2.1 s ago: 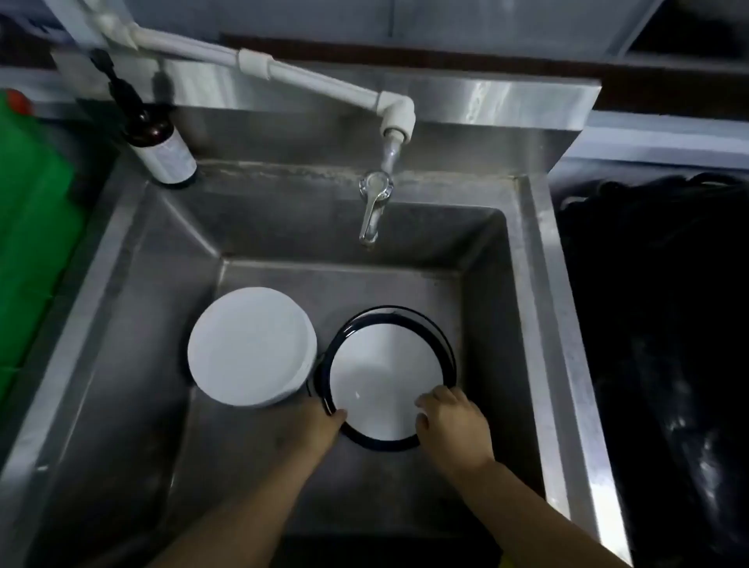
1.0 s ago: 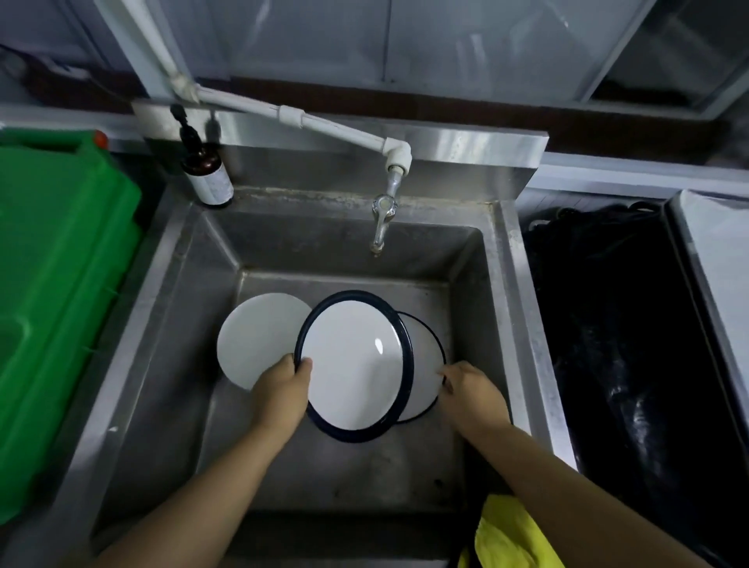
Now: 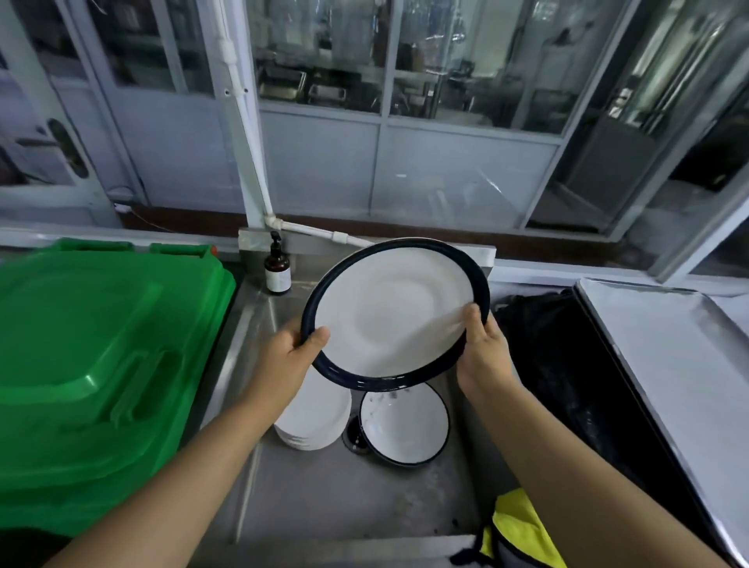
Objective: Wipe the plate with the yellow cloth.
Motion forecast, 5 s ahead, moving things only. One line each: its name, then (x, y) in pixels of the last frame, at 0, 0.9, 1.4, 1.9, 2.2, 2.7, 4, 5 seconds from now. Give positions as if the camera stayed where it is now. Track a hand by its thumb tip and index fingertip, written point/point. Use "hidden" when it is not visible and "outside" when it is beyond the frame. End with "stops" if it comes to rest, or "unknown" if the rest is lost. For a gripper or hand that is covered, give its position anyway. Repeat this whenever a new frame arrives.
white plate with dark blue rim: (396, 314) (484, 401) (509, 416) (465, 368) (421, 335) (347, 272) (372, 182) (387, 161)
yellow cloth with black edging: (517, 533) (528, 546) (533, 521) (481, 380) (460, 328) (423, 302) (389, 263) (389, 258)
left hand: (329, 326)/(323, 345) (436, 388)/(432, 413) (458, 404)/(469, 434) (401, 350)/(409, 378) (353, 304)/(351, 331) (278, 248)/(285, 276) (281, 164)/(303, 183) (297, 157)/(320, 177)
right hand: (469, 303)/(456, 300) (596, 540)/(597, 518) (590, 504)/(586, 476) (467, 400)/(461, 345) (442, 321)/(424, 273) (381, 304)/(366, 274) (351, 268)/(317, 235) (401, 281)/(404, 228)

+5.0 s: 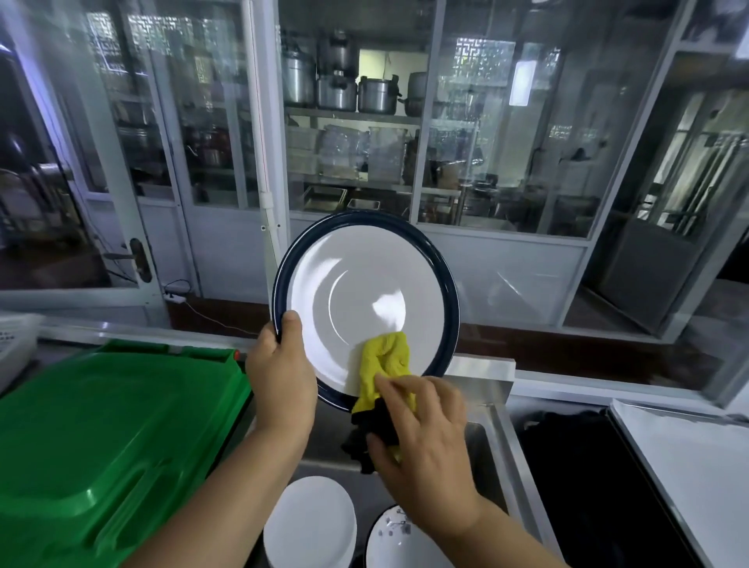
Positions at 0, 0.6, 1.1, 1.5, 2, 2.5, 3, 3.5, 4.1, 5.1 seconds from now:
white plate with dark blue rim: (366, 312) (374, 307) (378, 313) (404, 297) (408, 277) (391, 308) (392, 305) (389, 336) (402, 344) (381, 357)
yellow cloth with black edging: (383, 386) (408, 378) (447, 362) (428, 389) (445, 369) (446, 390) (423, 386) (457, 348) (415, 345) (475, 365)
left hand: (285, 312)/(306, 327) (287, 313)/(309, 323) (295, 281)/(312, 306) (325, 278)/(327, 314) (339, 265)/(346, 262) (324, 333)/(329, 319) (352, 349)/(354, 327) (323, 325)/(339, 307) (332, 315)/(350, 299) (326, 341)/(327, 307)
right hand: (377, 427)/(382, 373) (352, 422)/(368, 364) (431, 375)/(416, 359) (400, 394)/(376, 371) (418, 369)/(401, 354) (418, 397)/(395, 380) (402, 391)/(391, 366) (437, 355)/(440, 315) (370, 359)/(347, 312) (440, 322)/(440, 311)

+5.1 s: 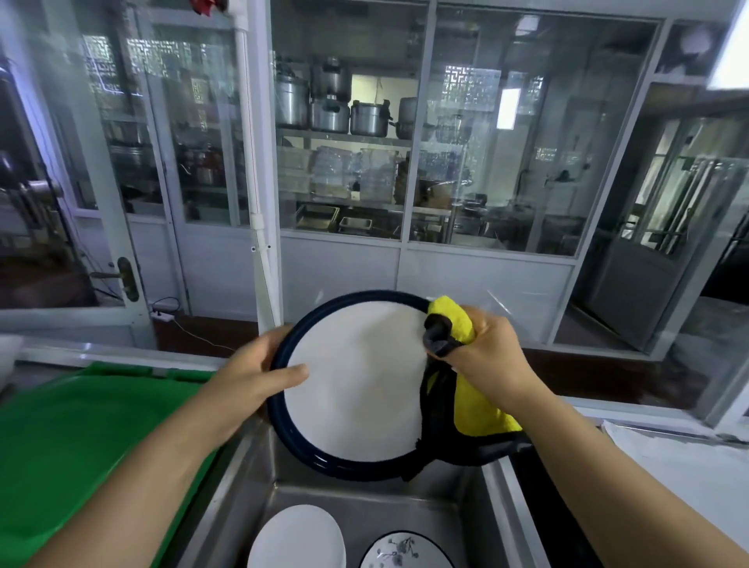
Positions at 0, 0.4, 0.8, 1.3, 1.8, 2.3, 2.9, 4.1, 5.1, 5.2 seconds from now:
white plate with dark blue rim: (369, 384) (361, 421) (378, 378) (385, 381) (389, 409) (399, 360) (381, 416) (389, 371) (376, 374) (382, 389)
yellow cloth with black edging: (463, 392) (447, 404) (474, 389) (485, 389) (492, 405) (481, 400) (480, 411) (444, 438) (447, 388) (437, 361)
left hand: (313, 369)/(314, 333) (372, 338)/(344, 346) (311, 317)/(301, 353) (364, 312)/(350, 313) (347, 324)/(321, 358) (323, 350)/(328, 358) (361, 316)/(334, 347) (369, 355)/(361, 355) (348, 380)/(348, 347) (366, 396)/(360, 358)
right hand: (428, 347)/(428, 338) (387, 370)/(400, 349) (436, 344)/(450, 333) (443, 343)/(449, 332) (447, 363)/(455, 354) (459, 351)/(468, 341) (434, 366)/(442, 361) (439, 431)/(423, 387) (451, 393)/(433, 362) (445, 370)/(428, 339)

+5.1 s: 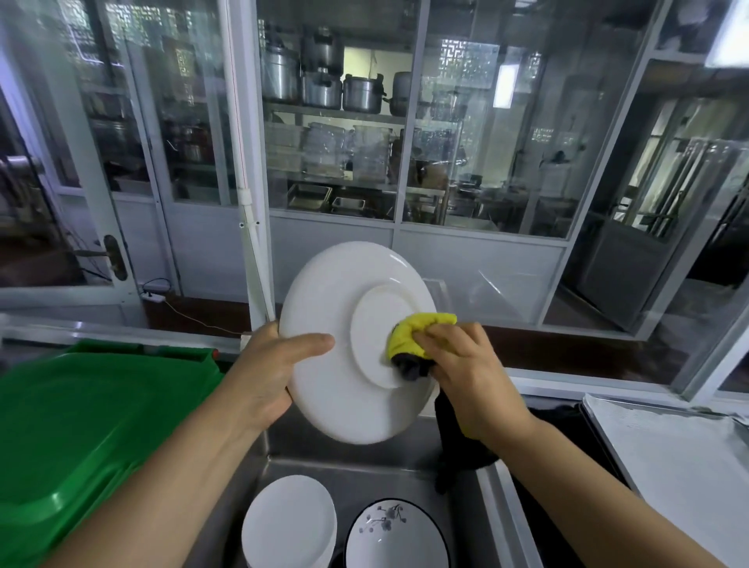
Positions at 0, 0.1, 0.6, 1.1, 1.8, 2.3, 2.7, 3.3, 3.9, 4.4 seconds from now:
white plate with dark blue rim: (360, 342) (367, 356) (351, 348) (355, 365) (350, 323) (345, 312) (361, 353) (371, 382) (354, 379) (317, 363)
yellow cloth with black edging: (431, 357) (422, 331) (425, 347) (426, 337) (360, 364) (403, 373) (449, 336) (430, 326) (385, 331) (336, 425)
left hand: (333, 347)/(334, 317) (351, 362)/(346, 327) (322, 350)/(327, 320) (325, 352)/(330, 324) (314, 309)/(323, 307) (291, 306)/(299, 295) (328, 365)/(335, 333) (350, 367)/(357, 339) (307, 332)/(325, 331) (262, 329)/(281, 331)
right hand: (435, 362)/(418, 333) (429, 340)/(414, 310) (436, 354)/(418, 328) (437, 332)/(406, 299) (345, 372)/(328, 326) (398, 382)/(398, 349) (446, 309)/(447, 270) (416, 302)/(403, 257) (336, 362)/(316, 323) (297, 452)/(268, 424)

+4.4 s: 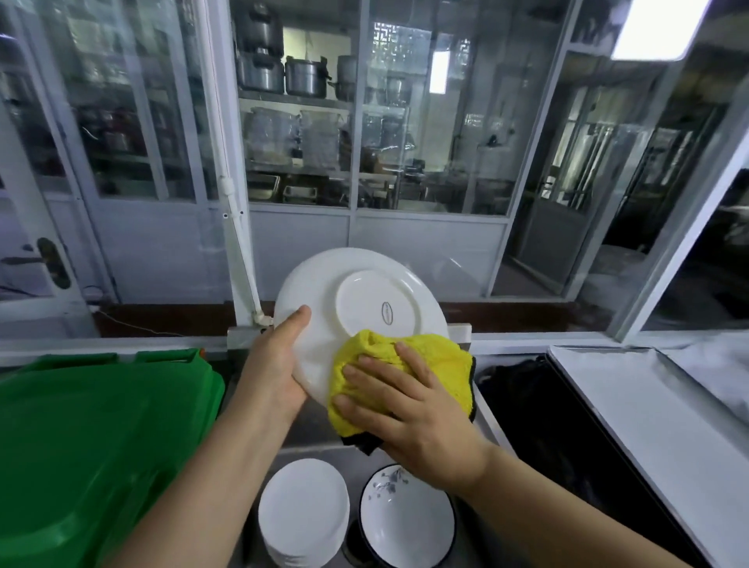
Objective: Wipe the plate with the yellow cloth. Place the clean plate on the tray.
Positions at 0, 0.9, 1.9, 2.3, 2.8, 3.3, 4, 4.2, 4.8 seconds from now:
white plate with dark blue rim: (362, 334) (404, 361) (442, 367) (469, 381) (445, 380) (502, 406) (622, 421) (629, 417) (616, 413)
yellow cloth with black edging: (401, 381) (524, 366) (531, 394) (530, 329) (488, 382) (574, 393) outside outside (731, 421)
left hand: (308, 308)/(321, 309) (366, 349)/(371, 330) (436, 353)/(445, 352) (469, 350)/(482, 342) (414, 340)/(443, 344) (472, 357)/(498, 362) (632, 380)/(635, 383) (636, 381)/(643, 385) (619, 387)/(624, 387)
right hand: (371, 409)/(338, 389) (476, 340)/(487, 312) (528, 425)/(509, 384) (488, 363)/(480, 304) (459, 425)/(432, 382) (552, 411)/(529, 387) outside outside (727, 442)/(717, 406)

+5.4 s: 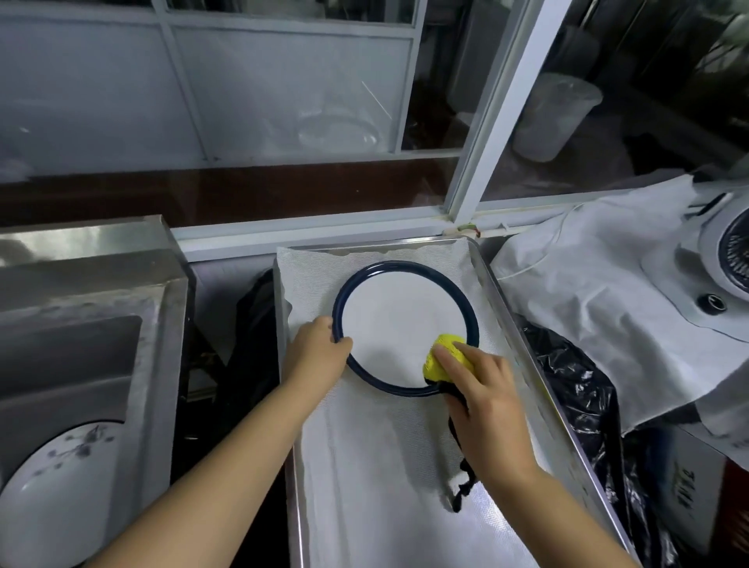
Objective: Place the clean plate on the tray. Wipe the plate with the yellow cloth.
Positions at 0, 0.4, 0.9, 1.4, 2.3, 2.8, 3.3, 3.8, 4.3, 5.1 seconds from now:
white plate with dark blue rim: (405, 328) (416, 309) stops
yellow cloth with black edging: (447, 368) (189, 389) outside outside outside hidden hidden hidden hidden hidden
deep white plate with flower pattern and thin black rim: (64, 494) (64, 494) (68, 495) (95, 491) outside hidden hidden hidden hidden hidden
left hand: (343, 338)/(340, 338) (79, 463)/(93, 436) outside (1, 548)/(12, 542) outside unknown
right hand: (454, 399)/(435, 352) (216, 423)/(151, 370) outside outside outside unknown

